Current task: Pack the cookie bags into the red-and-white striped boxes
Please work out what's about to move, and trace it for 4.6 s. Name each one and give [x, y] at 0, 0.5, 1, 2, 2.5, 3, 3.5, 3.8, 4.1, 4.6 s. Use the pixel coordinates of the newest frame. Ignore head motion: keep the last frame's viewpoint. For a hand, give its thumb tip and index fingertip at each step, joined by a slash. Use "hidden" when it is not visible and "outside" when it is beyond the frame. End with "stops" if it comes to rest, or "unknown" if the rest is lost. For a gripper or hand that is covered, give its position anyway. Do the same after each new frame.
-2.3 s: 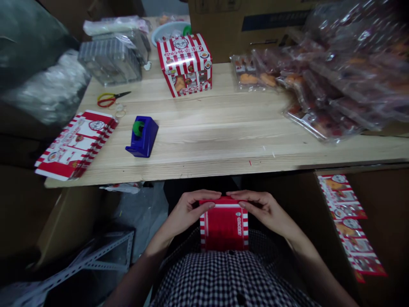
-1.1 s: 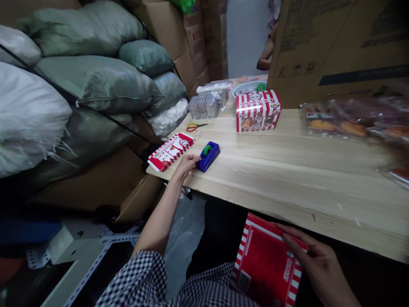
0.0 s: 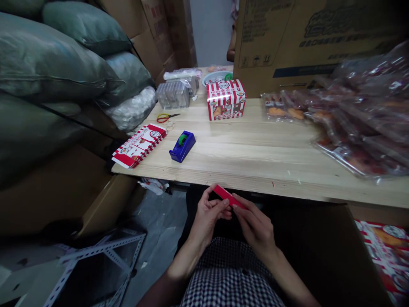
red-and-white striped box: [230, 199] [239, 221] [300, 207] hidden hidden hidden outside stops
red-and-white striped box: [139, 145] [139, 145] [139, 145] [139, 145] [141, 144] [162, 148] [246, 205] [243, 203] [240, 216] [236, 222]
left hand: [228, 199]/[217, 185] [234, 206]/[242, 197] [309, 273]/[382, 306] [210, 161]/[201, 141] [147, 150]/[145, 150] [132, 160]/[135, 153] [244, 215]/[233, 189] [240, 208]/[237, 198] [228, 201]/[229, 192] [219, 193]/[220, 186]
right hand: [240, 217]/[231, 208] [249, 208]/[246, 204] outside/[390, 236] unknown

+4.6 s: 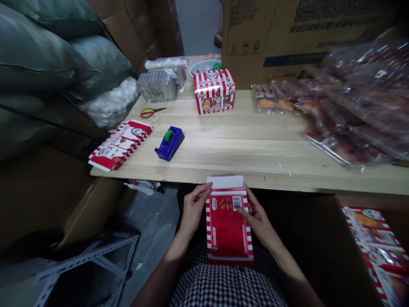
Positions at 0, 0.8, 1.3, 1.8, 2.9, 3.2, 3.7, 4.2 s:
left hand: [210, 193]/[211, 185] [210, 193]/[211, 192] [213, 190]/[212, 188] [215, 189]/[217, 183] [222, 189]/[228, 186] [222, 187]/[226, 187] [221, 193]/[227, 192] [226, 193]/[229, 194]
right hand: [241, 207]/[241, 187] [243, 193]/[241, 185] [242, 190]/[244, 193] [241, 191]/[235, 175] [242, 193]/[238, 186] [241, 189]/[237, 189] [242, 194]/[236, 193] [239, 195]/[239, 196]

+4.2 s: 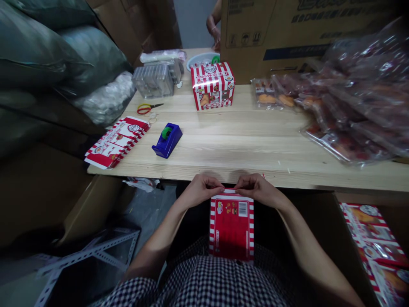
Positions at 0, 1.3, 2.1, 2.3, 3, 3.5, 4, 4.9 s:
red-and-white striped box: [232, 224] [234, 216] [238, 210] [235, 207] [221, 201] [228, 198] [223, 226] [223, 172]
left hand: [224, 191]/[226, 192] [163, 151]/[156, 145] [155, 150]/[157, 152] [158, 156]/[156, 161] [214, 202]/[217, 211] [216, 196]/[206, 209] [212, 192]/[215, 180] [215, 164]/[218, 158]
right hand: [236, 193]/[237, 194] [248, 192]/[246, 185] [255, 192]/[255, 182] [253, 191]/[253, 180] [233, 220]/[223, 214] [241, 204]/[237, 197] [241, 194]/[238, 188] [250, 152]/[247, 149]

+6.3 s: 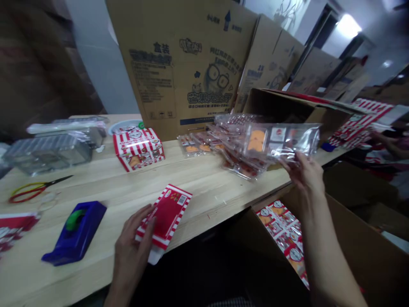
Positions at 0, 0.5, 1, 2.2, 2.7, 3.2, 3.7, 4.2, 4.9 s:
red-and-white striped box: [166, 218] [166, 218] [167, 220] [180, 239] [180, 241] [180, 239] [180, 241] [179, 240] [181, 237]
clear plastic cookie bag: [281, 142] outside outside [102, 290] [108, 292] [113, 291] [99, 304] outside [128, 272]
left hand: [154, 220]/[154, 208] [144, 285]/[148, 247] outside [71, 286]/[66, 276] [73, 295]/[72, 287] [80, 294]/[72, 289] outside outside [120, 279]/[105, 269]
right hand: [295, 153]/[298, 155] [150, 259]/[143, 248] [179, 234]/[146, 218] [185, 264]/[157, 237] [182, 266]/[156, 238] [179, 267]/[158, 236] [179, 267]/[159, 238] [177, 267]/[159, 234] [179, 262]/[161, 230]

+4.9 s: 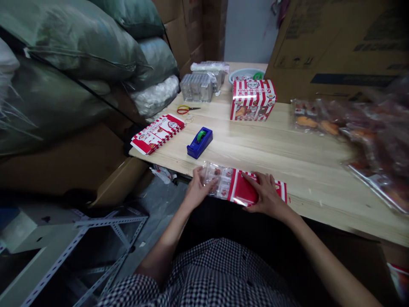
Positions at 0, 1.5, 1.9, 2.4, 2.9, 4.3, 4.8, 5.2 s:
red-and-white striped box: [257, 191] [252, 238] [246, 242] [246, 242] stops
clear plastic cookie bag: [219, 182] [255, 210] [249, 215] [249, 216] [255, 219] hidden hidden hidden
left hand: [215, 181]/[208, 170] [243, 202]/[247, 199] [235, 206]/[239, 210] [240, 214]/[239, 210] [238, 210]/[239, 206] [240, 212]/[247, 211] [247, 212]/[254, 209] [247, 209]/[253, 206]
right hand: [246, 204]/[244, 174] [275, 210]/[267, 203] [262, 216]/[260, 214] [265, 218]/[264, 218] [273, 222]/[270, 216] [266, 222]/[259, 217] [265, 218]/[258, 214] [261, 214]/[254, 209]

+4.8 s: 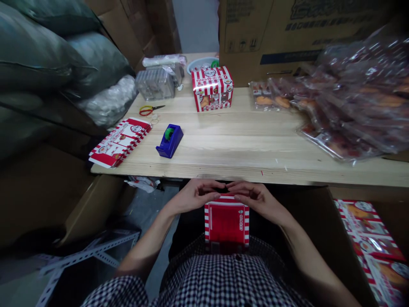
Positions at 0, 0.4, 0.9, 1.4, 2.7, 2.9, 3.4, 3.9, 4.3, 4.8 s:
red-and-white striped box: [227, 223] [227, 220] [226, 221] [227, 221] [228, 222] [226, 224] [226, 220] [227, 224] [230, 221] [237, 211]
left hand: [221, 195]/[228, 191] [221, 193]/[227, 189] [222, 192]/[228, 187] [220, 194]/[226, 190] [213, 204]/[221, 192] [211, 205]/[219, 194] [217, 202]/[223, 195] [218, 202]/[225, 198] [220, 205]/[223, 192] [174, 154]/[165, 145]
right hand: [237, 196]/[231, 194] [234, 193]/[229, 191] [235, 189]/[228, 189] [235, 194]/[229, 191] [242, 203]/[231, 196] [241, 205]/[229, 198] [244, 201]/[233, 193] [243, 209]/[234, 199] [237, 201]/[229, 195] [247, 193]/[241, 186]

